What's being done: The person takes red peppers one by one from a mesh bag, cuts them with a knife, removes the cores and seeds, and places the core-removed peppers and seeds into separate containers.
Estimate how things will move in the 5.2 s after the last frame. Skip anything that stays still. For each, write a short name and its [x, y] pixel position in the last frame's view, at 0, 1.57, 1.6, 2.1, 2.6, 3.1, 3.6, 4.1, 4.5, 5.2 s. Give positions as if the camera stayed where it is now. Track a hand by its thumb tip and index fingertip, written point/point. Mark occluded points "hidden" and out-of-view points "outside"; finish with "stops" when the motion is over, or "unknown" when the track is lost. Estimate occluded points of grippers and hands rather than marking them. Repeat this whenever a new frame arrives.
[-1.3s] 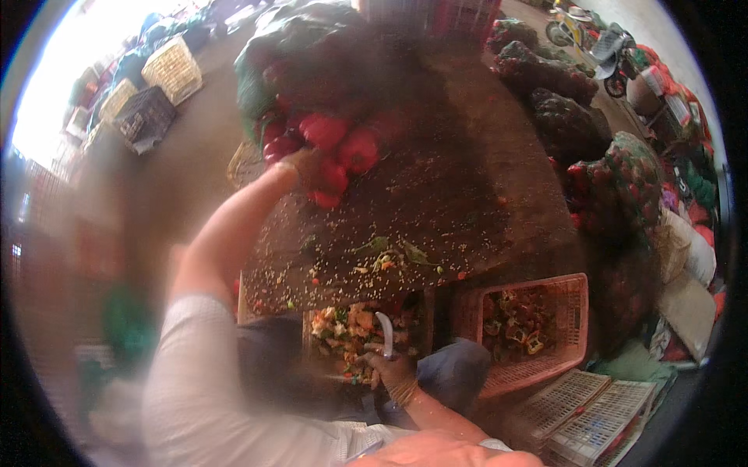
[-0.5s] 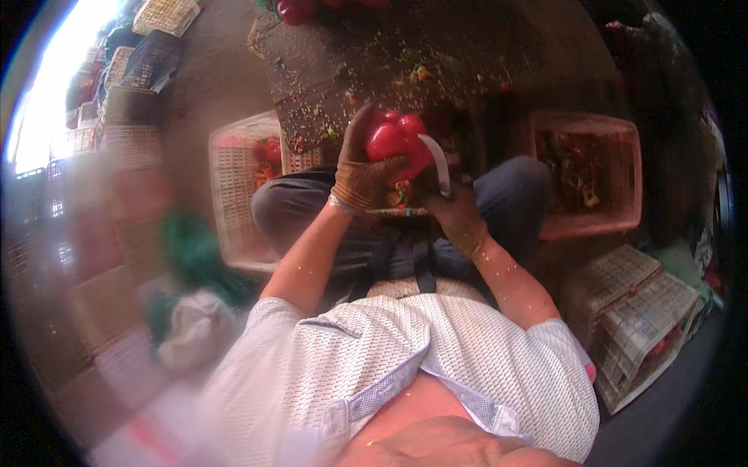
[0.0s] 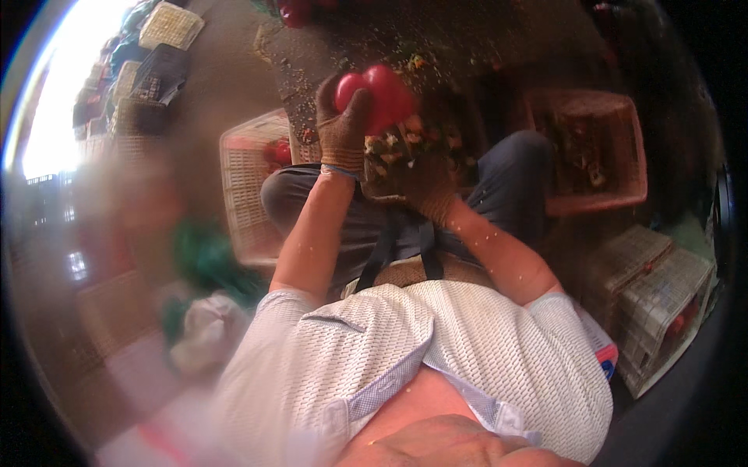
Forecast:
curved knife: hidden [435, 192] [436, 189] [456, 151] [376, 136] [298, 128] [402, 112] [423, 138] [427, 120] [467, 134]
red bell pepper: [376, 99] [390, 220] [390, 221] [393, 219] [283, 253] [277, 219] [362, 152] [401, 157] [390, 143] [426, 161]
left hand: [371, 94]/[342, 77] [372, 225]/[384, 191] [369, 223]/[385, 195] [365, 235]/[390, 185] [275, 262]/[285, 235] [292, 225]/[289, 195] [381, 190]/[344, 145] [418, 185]/[399, 162] [415, 166]/[398, 143] [398, 143]/[396, 123]
right hand: [394, 175]/[394, 154] [402, 243]/[402, 191] [403, 242]/[403, 192] [440, 218]/[417, 186] [424, 158]/[410, 146] [292, 169]/[286, 148] [375, 159]/[379, 132] [405, 152]/[407, 148] [403, 141]/[404, 121] [440, 163]/[431, 163]

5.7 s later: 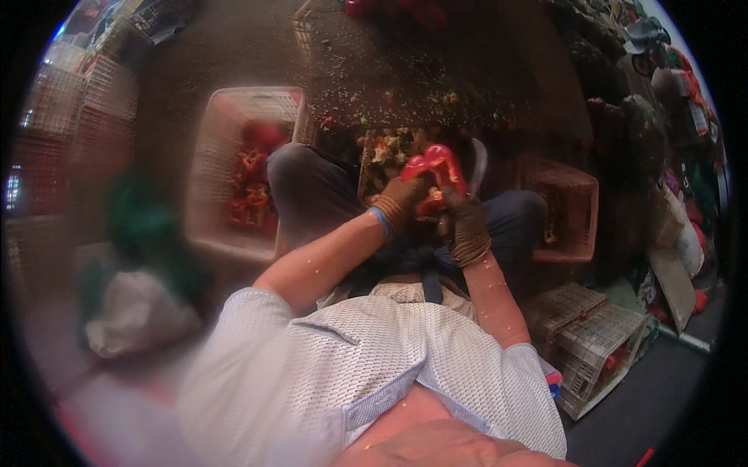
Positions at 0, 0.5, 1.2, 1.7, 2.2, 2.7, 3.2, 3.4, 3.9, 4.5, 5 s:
curved knife: [478, 173] [444, 185] [431, 160] [448, 159] [462, 165] [437, 170] [456, 189] [469, 169] [482, 166] [506, 147] [441, 167]
red bell pepper: [434, 177] [230, 172] hidden hidden hidden hidden hidden hidden hidden hidden hidden
red bell pepper: hidden outside outside [447, 49] [504, 142] [483, 150] [439, 115] [476, 162] [472, 163] [484, 158] [442, 171]
left hand: [427, 168]/[432, 175] [218, 173]/[190, 167] [421, 5]/outside [394, 56]/[386, 54] [448, 179]/[441, 128] [419, 167]/[422, 124] [381, 108]/[371, 97] [434, 169]/[426, 139] [413, 136]/[440, 138] [297, 83]/[291, 80] [409, 203]/[422, 179]
right hand: [444, 192]/[440, 187] [423, 206]/[416, 197] [418, 166]/[412, 168] [432, 167]/[431, 162] [433, 184]/[439, 172] [422, 192]/[419, 187] [434, 205]/[428, 199] [448, 191]/[442, 179] [449, 202]/[441, 188] [459, 190]/[455, 175] [419, 191]/[416, 188]

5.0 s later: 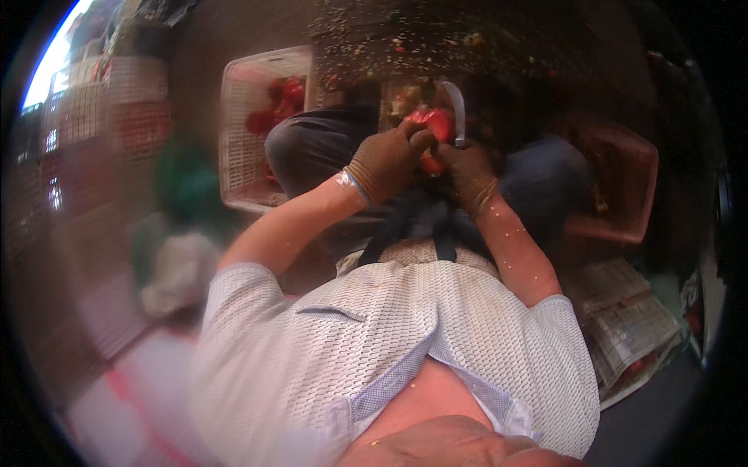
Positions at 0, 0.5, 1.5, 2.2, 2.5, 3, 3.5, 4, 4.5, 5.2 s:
curved knife: [459, 121] [501, 114] [461, 98] [465, 88] [466, 97] [431, 114] [487, 125] [505, 116] [509, 133] hidden
red bell pepper: [431, 135] [459, 130] hidden hidden hidden hidden hidden hidden hidden hidden
red bell pepper: outside outside outside outside [406, 52] [408, 44] [442, 126] [455, 149] [459, 162] [519, 130]
left hand: [418, 164]/[430, 138] [424, 125]/[425, 106] [301, 49]/[271, 17] outside [418, 67]/[390, 22] [410, 32]/[388, 20] [447, 116]/[431, 94] [435, 110]/[465, 119] [430, 160]/[461, 109] [288, 116]/[308, 101]
right hand: [433, 150]/[433, 145] [470, 132]/[470, 131] [440, 112]/[432, 111] [439, 99]/[438, 95] [444, 111]/[436, 103] [416, 135]/[417, 139] [461, 150]/[458, 135] [474, 145]/[464, 134] [477, 157]/[470, 149] [545, 124]/[517, 109]

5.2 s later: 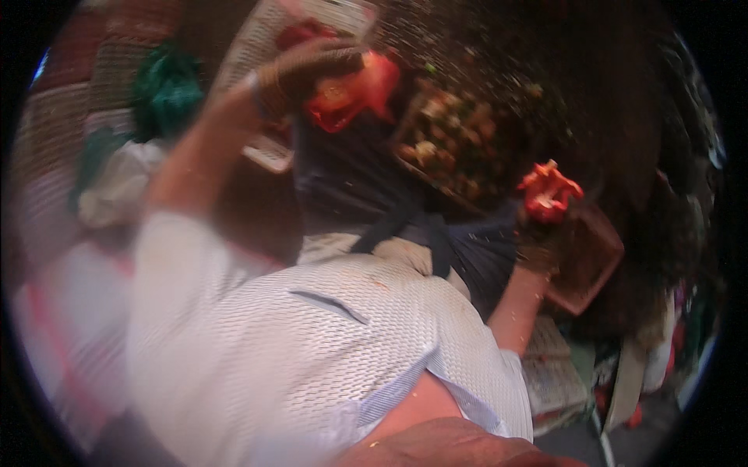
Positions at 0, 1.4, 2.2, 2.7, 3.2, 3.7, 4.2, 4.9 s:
curved knife: hidden [528, 145] [500, 152] [522, 159] [432, 101] [502, 136] [509, 136] [507, 146]
red bell pepper: [548, 193] [483, 135] [452, 169] [481, 162] [218, 62] hidden hidden hidden
red bell pepper: outside outside outside outside outside outside [559, 38] [502, 117]
left hand: [361, 70]/[377, 64] [482, 199]/[468, 155] [438, 198]/[458, 171] [455, 189]/[472, 165] [224, 88]/[209, 71] outside [560, 42]/[549, 12] [477, 111]/[476, 72]
right hand: [569, 198]/[551, 174] [507, 160]/[483, 146] [460, 171]/[457, 155] [503, 158]/[486, 151] [409, 119]/[399, 110] [481, 135]/[475, 129] [486, 139]/[477, 139] [485, 154]/[488, 132]

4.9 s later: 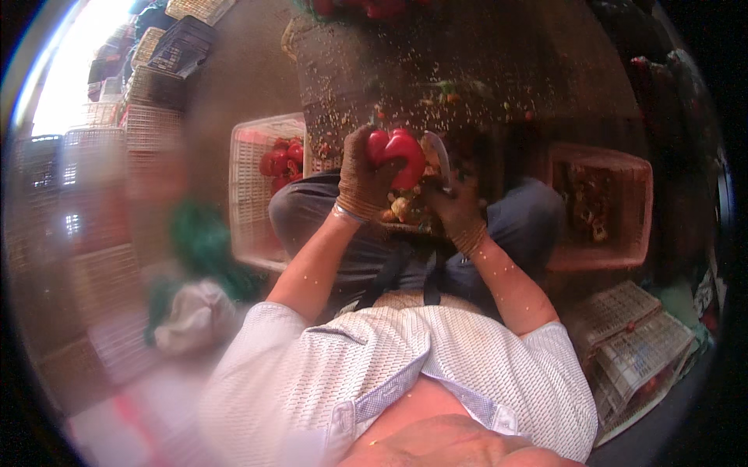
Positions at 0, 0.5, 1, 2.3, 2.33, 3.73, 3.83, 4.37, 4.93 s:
curved knife: [443, 168] [411, 185] [456, 200] [510, 168] [506, 166] [498, 158] [474, 162] [449, 157] [455, 194]
red bell pepper: [396, 158] [398, 186] [381, 162] [454, 183] [449, 182] [449, 191] [429, 203] [409, 192] [427, 216]
left hand: [398, 158]/[374, 130] [403, 182]/[376, 155] [366, 136]/[363, 136] [422, 210]/[433, 179] [418, 209]/[429, 179] [420, 168]/[416, 133] [381, 165]/[381, 133] [340, 220]/[327, 180] [431, 254]/[431, 222]
right hand: [423, 188]/[423, 166] [403, 209]/[401, 194] [436, 220]/[435, 217] [466, 205]/[466, 188] [467, 201]/[464, 186] [465, 206]/[457, 183] [442, 222]/[441, 189] [419, 197]/[415, 181] [429, 220]/[429, 206]

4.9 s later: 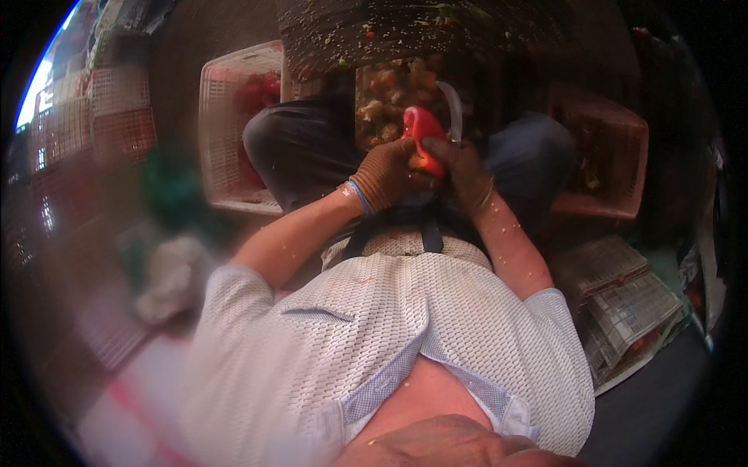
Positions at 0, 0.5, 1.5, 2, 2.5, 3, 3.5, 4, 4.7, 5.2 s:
curved knife: [455, 119] [469, 106] [433, 69] [517, 103] [495, 114] [496, 98] [503, 109] [496, 111] [457, 84] [449, 78]
red bell pepper: [424, 140] [437, 141] [201, 119] hidden hidden hidden hidden hidden hidden hidden
left hand: [429, 184]/[429, 147] [425, 175]/[438, 148] [243, 133]/[210, 118] [421, 119]/[381, 93] [434, 86]/[422, 69] [429, 98]/[431, 83] [433, 75]/[436, 57] [392, 15]/[394, 4] outside outside
right hand: [426, 145]/[425, 130] [440, 137]/[438, 111] [394, 118]/[384, 101] [483, 118]/[461, 113] [464, 124]/[451, 132] [462, 117]/[454, 118] [477, 121]/[467, 120] [468, 131]/[464, 125] [434, 94]/[430, 100] [425, 81]/[423, 86]

